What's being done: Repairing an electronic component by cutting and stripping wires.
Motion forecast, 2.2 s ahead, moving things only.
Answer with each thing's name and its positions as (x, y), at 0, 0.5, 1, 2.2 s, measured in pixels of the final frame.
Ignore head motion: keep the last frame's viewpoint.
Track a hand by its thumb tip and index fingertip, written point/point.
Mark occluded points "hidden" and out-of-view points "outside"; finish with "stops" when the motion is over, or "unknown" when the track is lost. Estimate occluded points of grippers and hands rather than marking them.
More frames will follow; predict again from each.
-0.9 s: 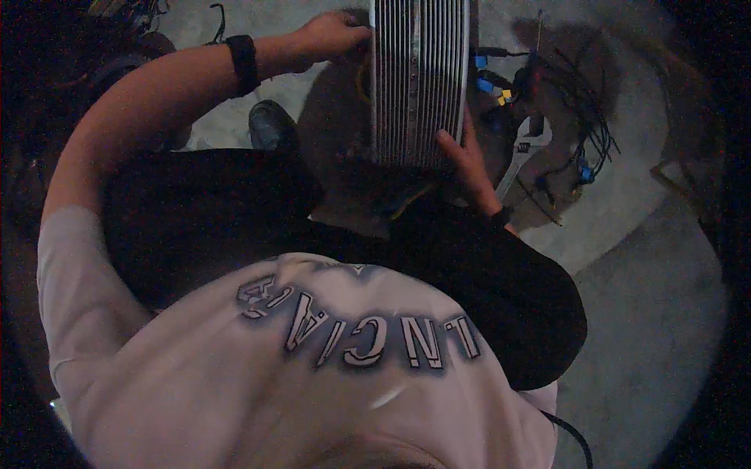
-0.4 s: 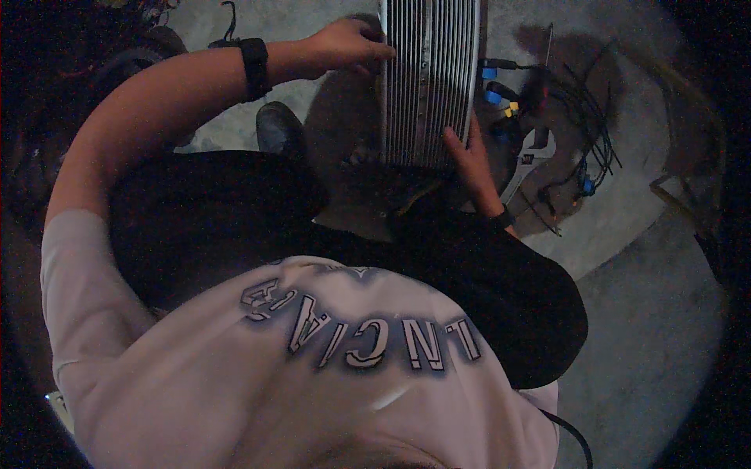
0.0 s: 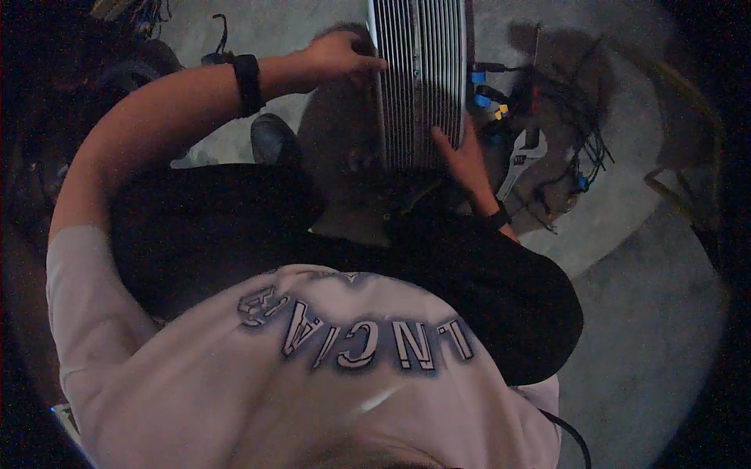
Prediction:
finned aluminum electronic housing: (422, 84) (421, 85) (422, 83) (431, 62)
red and black screwdriver: (532, 82) (532, 82) (532, 82) (549, 71)
left hand: (385, 65)/(370, 57) (387, 68)/(374, 59) (387, 64)/(372, 54) (391, 44)/(375, 41)
right hand: (433, 129)/(455, 104) (432, 128)/(452, 109) (429, 127)/(448, 117) (579, 107)/(578, 78)

